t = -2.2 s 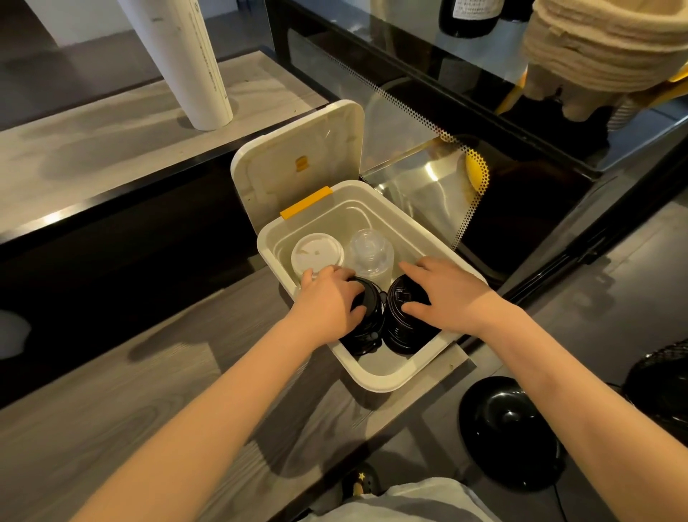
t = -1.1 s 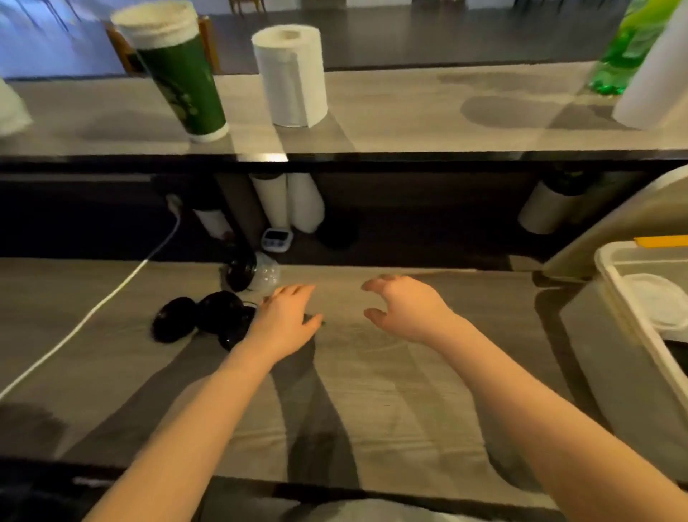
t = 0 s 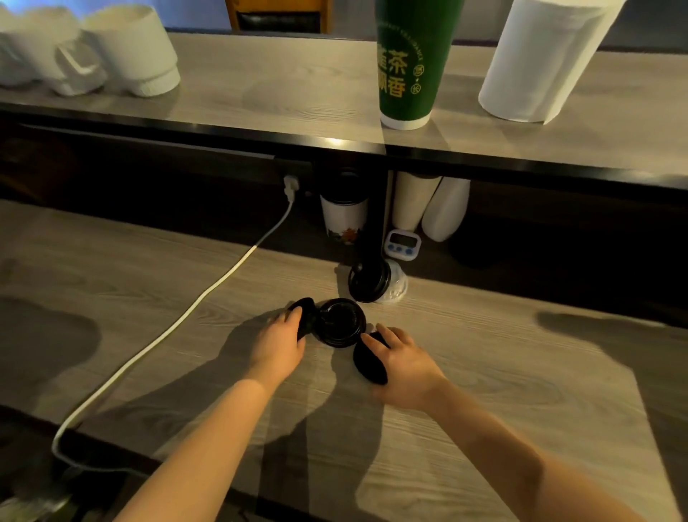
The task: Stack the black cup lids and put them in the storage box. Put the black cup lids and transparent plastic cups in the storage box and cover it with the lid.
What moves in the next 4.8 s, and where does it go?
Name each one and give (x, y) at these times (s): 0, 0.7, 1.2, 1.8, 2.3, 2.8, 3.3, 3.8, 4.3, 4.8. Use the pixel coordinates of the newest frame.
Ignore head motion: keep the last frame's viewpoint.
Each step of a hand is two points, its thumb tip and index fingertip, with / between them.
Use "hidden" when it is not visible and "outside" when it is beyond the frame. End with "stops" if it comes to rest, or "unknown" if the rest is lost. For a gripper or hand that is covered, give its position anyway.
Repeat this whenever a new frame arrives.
black cup lid: (303, 317) (393, 321) outside outside outside outside outside outside outside outside
black cup lid: (372, 358) (474, 340) outside outside outside outside outside hidden hidden hidden
left hand: (302, 331)/(298, 299) (385, 323)/(367, 285) (641, 367)/(637, 308) outside outside outside outside outside outside (578, 386)/(546, 344)
right hand: (367, 386)/(362, 331) (465, 333)/(483, 303) outside outside outside outside outside outside outside outside/(661, 353)

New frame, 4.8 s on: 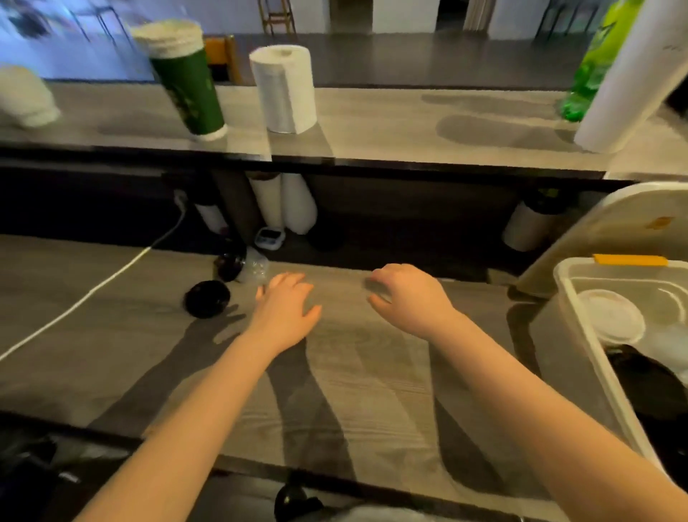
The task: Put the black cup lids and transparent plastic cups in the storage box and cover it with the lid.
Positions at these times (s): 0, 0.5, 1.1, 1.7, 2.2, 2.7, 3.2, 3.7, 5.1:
black cup lid: (206, 298) (217, 301) (223, 309) (197, 314) (186, 308) stops
black cup lid: (229, 264) (229, 264) (231, 268) (223, 303) (226, 295) (228, 294) (204, 312) (219, 336) outside
black cup lid: hidden hidden (310, 230) (310, 230) (313, 229) (294, 261) (263, 268) (246, 291) outside
transparent plastic cup: (254, 266) (254, 266) (248, 274) (247, 307) stops
left hand: (319, 303)/(312, 282) (199, 309)/(188, 282) (209, 312)/(197, 276) (193, 320)/(176, 286) (242, 303)/(241, 272) (246, 297)/(239, 273) (223, 301)/(213, 293) (237, 309)/(223, 319) (677, 310)/(660, 305)
right hand: (366, 292)/(364, 273) (247, 289)/(253, 270) (233, 281)/(244, 244) (236, 313)/(237, 278) (304, 264)/(318, 239) (297, 290)/(297, 274) (273, 289)/(273, 282) (283, 277)/(276, 285) outside

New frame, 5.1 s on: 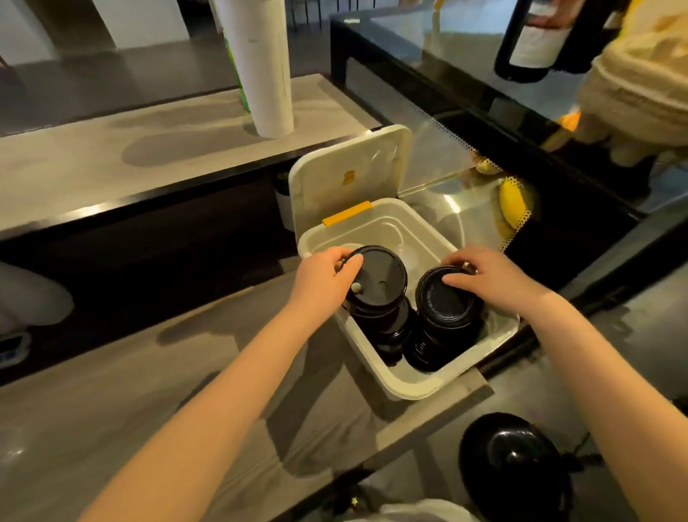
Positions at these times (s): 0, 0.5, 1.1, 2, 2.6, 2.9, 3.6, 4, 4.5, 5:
black cup lid: (375, 277) (379, 285) (385, 288) (389, 309) stops
black cup lid: (446, 296) (446, 314) (439, 319) (434, 320) (444, 319) stops
transparent plastic cup: outside outside outside outside outside outside outside outside outside (15, 411)
left hand: (357, 249)/(355, 247) (365, 260)/(364, 263) (368, 261)/(364, 281) (389, 325)/(379, 300) (357, 298)/(350, 271) (252, 324)/(245, 288) outside outside outside outside
right hand: (440, 278)/(438, 267) (430, 305)/(424, 271) (429, 338)/(417, 284) (425, 343)/(409, 282) (394, 304)/(392, 262) (285, 319)/(284, 284) outside outside outside outside/(7, 383)

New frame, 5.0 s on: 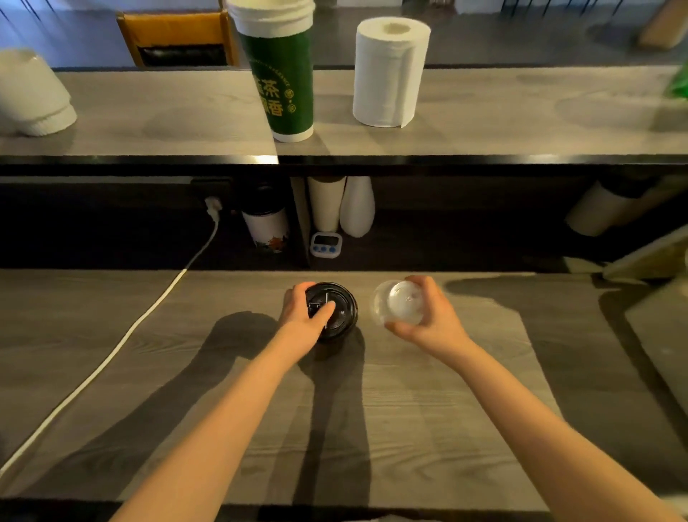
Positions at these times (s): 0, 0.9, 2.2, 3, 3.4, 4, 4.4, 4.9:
black cup lid: (330, 310) outside outside outside outside outside stops
transparent plastic cup: (399, 303) outside hidden outside stops
white storage box lid: (652, 256) (652, 256) (652, 256) (652, 256) (652, 256) (652, 256) (652, 256) outside
left hand: (331, 303)/(314, 281) outside outside outside outside outside outside outside
right hand: (383, 324)/(403, 280) outside outside outside outside outside outside outside

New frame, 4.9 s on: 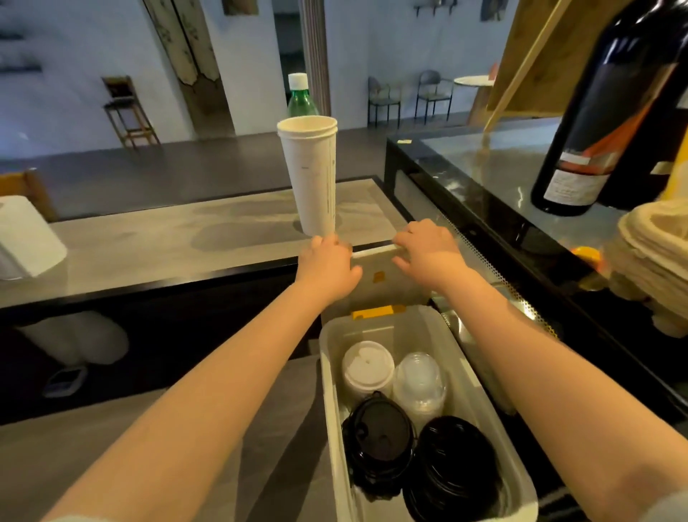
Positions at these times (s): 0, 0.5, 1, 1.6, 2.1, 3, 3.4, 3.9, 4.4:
white storage box lid: (377, 280) (379, 283) (374, 262) (376, 302) (389, 381) (403, 399) (407, 396) (409, 401) (405, 367)
white storage box: (417, 425) (417, 425) (417, 425) (417, 425) (417, 425) (417, 425) (417, 425) (413, 501) (413, 453)
left hand: (359, 262)/(349, 248) (362, 258)/(353, 269) (348, 222)/(345, 222) (344, 309)/(357, 284) (375, 488)/(385, 442) (379, 466)/(357, 405) (392, 476)/(370, 416) outside/(391, 468) (400, 495)/(391, 429)
right hand: (391, 255)/(392, 236) (375, 262)/(394, 262) (386, 221)/(390, 211) (426, 298)/(418, 288) (425, 485)/(415, 444) (442, 435)/(462, 387) (444, 435)/(470, 397) outside/(429, 467) (441, 477)/(429, 413)

